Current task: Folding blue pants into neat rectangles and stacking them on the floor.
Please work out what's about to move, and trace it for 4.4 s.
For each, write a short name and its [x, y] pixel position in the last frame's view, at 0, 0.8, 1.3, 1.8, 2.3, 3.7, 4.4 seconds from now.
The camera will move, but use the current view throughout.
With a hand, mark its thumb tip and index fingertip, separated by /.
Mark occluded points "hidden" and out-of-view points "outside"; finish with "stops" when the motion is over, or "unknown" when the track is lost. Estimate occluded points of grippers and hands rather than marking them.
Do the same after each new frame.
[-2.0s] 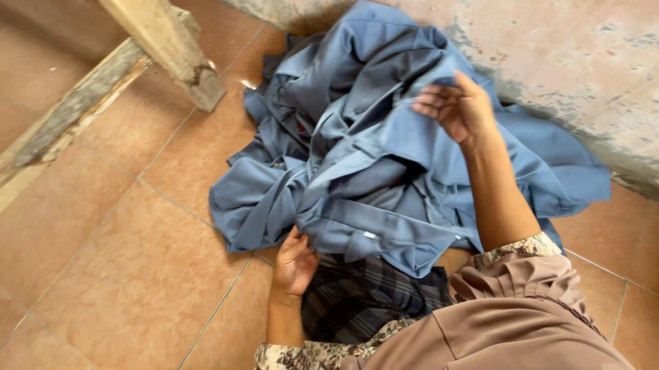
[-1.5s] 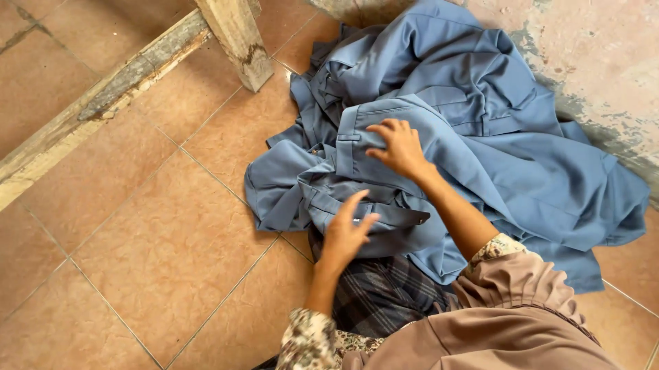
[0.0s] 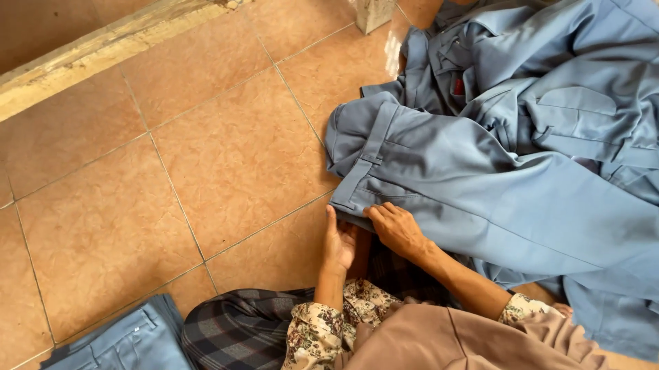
blue pants: [510, 206] [544, 186] [533, 183] [488, 84] [420, 148] [235, 223] [227, 226]
left hand: [332, 204]/[343, 206] [356, 101]/[360, 119] [347, 92]/[350, 105] [270, 64]/[282, 65] [232, 195]/[238, 204] [137, 287]/[154, 273] [215, 262]/[213, 275]
right hand: [370, 215]/[370, 218] [526, 222]/[503, 214] [461, 194]/[473, 188] [489, 98]/[500, 76] [359, 182]/[356, 181] [314, 244]/[290, 227] [363, 191]/[373, 178]

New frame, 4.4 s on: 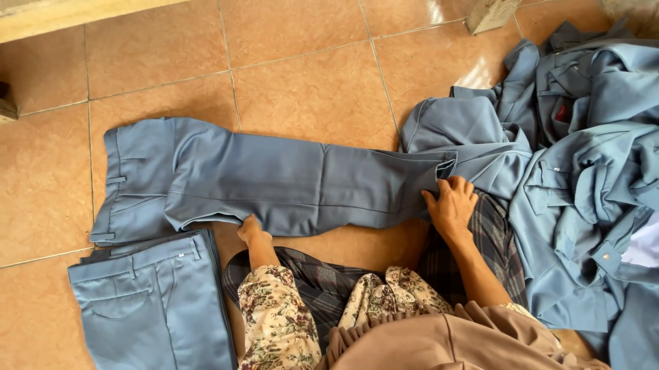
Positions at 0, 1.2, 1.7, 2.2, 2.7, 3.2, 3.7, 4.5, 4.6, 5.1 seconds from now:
blue pants: [278, 181] [282, 174] [285, 176] [288, 169] [284, 175] [293, 180] [272, 182] [261, 180] [259, 180] [266, 182]
left hand: [253, 210]/[245, 221] [252, 206]/[248, 215] [319, 223]/[315, 222] [313, 215]/[311, 213] [316, 225]/[314, 224] [331, 233]/[329, 230] [381, 249]/[379, 231] [275, 205]/[261, 197] [268, 210]/[256, 198] [277, 220]/[270, 203]
right hand: [423, 194]/[438, 184] [452, 147]/[466, 127] [454, 175]/[468, 155] [468, 174]/[478, 146] [445, 173]/[462, 171] [471, 147]/[479, 138] [355, 124]/[365, 97] [392, 195]/[394, 186] [387, 199]/[390, 190] [381, 187]/[387, 185]

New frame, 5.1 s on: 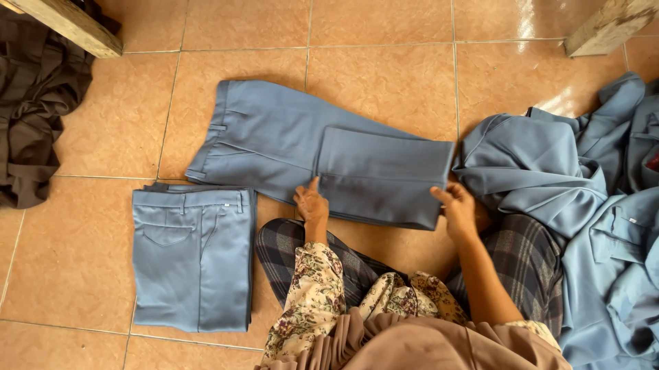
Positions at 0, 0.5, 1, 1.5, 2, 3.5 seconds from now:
blue pants: [321, 156] [405, 158] [384, 163] [385, 168] [369, 183] [366, 192]
left hand: [320, 195]/[318, 177] [435, 248]/[430, 235] [401, 248]/[399, 253] [331, 188]/[307, 179] [328, 205]/[324, 202] [355, 238]/[348, 227]
right hand: [434, 188]/[440, 188] [417, 140]/[427, 135] [372, 210]/[375, 191] [372, 240]/[374, 204] [391, 241]/[389, 203] [425, 176]/[423, 178]

